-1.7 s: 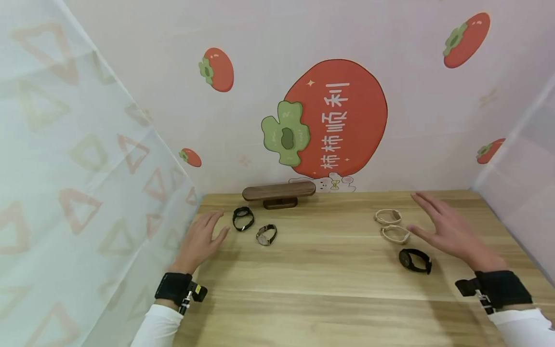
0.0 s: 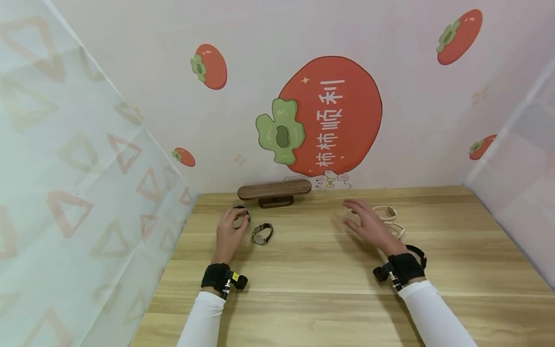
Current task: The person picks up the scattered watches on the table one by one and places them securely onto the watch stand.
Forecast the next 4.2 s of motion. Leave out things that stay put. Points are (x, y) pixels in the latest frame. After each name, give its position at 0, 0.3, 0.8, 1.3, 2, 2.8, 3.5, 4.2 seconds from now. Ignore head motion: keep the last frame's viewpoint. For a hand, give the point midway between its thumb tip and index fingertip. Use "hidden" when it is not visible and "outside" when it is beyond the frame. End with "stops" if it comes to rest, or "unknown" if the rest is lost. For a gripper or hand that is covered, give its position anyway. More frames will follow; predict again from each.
wooden watch stand: (275, 192) (275, 192) (275, 192) (275, 192) (275, 192) (276, 191) (281, 196) (289, 200)
left hand: (243, 215) (243, 213) (240, 207) (236, 202) (236, 197) (238, 196) (241, 199) (251, 201)
right hand: (340, 212) (331, 209) (322, 203) (317, 196) (312, 190) (307, 188) (313, 190) (318, 196)

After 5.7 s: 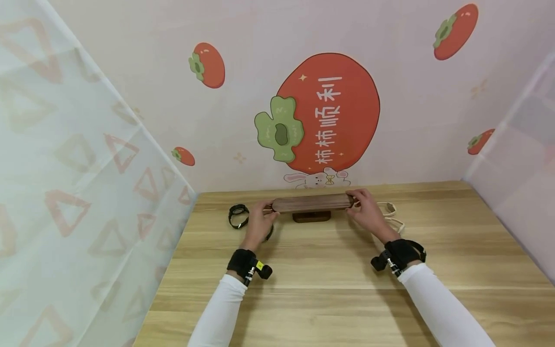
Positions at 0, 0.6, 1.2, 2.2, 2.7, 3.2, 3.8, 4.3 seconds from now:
right hand: (345, 201) (350, 204) (353, 205) (350, 200) (355, 208) (370, 225) (388, 242) (394, 251)

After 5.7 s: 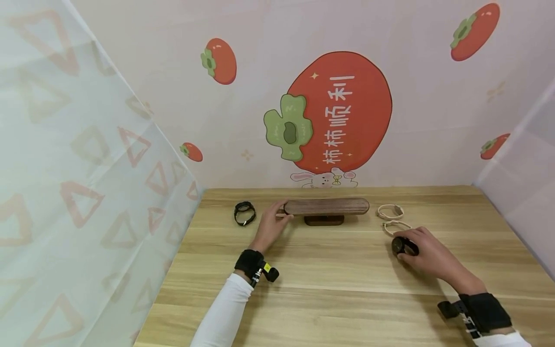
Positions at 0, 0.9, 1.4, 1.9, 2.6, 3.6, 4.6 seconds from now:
black watch with round dark face: (404, 247) (391, 234) (385, 229) (382, 223) (376, 213) (369, 207) (365, 208)
right hand: (393, 247) (385, 231) (379, 226) (378, 220) (374, 211) (366, 205) (363, 207)

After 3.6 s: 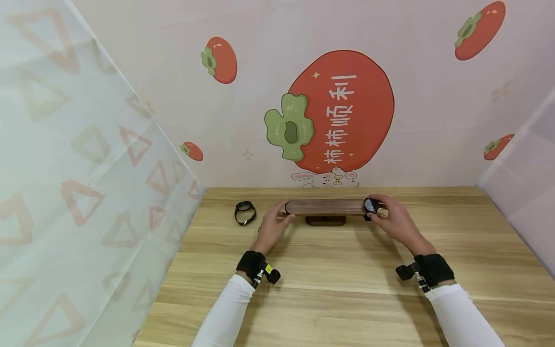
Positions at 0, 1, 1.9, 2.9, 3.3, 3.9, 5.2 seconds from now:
black watch with round dark face: (370, 208) (366, 209) (362, 208) (360, 208) (359, 208) (353, 208) (342, 208)
right hand: (368, 205) (365, 207) (360, 207) (356, 207) (354, 207) (349, 207) (339, 207)

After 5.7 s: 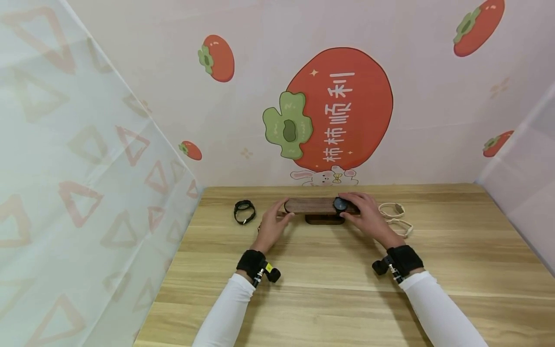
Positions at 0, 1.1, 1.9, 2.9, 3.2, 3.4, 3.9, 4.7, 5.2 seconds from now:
left hand: (288, 206) (288, 206) (288, 206) (283, 210) (289, 216) (294, 220) (302, 229) (304, 234) (304, 236)
right hand: (337, 206) (332, 206) (330, 206) (341, 209) (352, 215) (361, 218) (380, 225) (400, 230) (395, 232)

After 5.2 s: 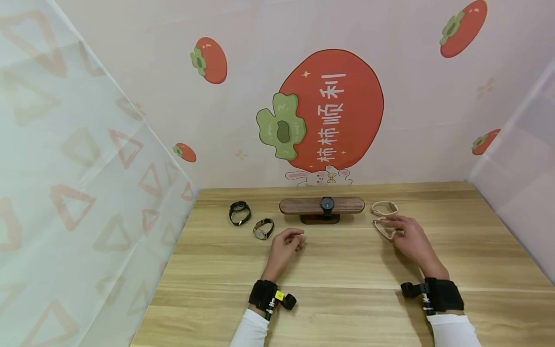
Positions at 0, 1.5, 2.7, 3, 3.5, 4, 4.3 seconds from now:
cream watch with round face: (384, 228) (359, 233) (342, 237) (336, 236) stops
left hand: (299, 236) (299, 236) (315, 233) (320, 231) (324, 235) stops
right hand: (388, 230) (360, 236) (343, 238) (336, 237) (331, 236) stops

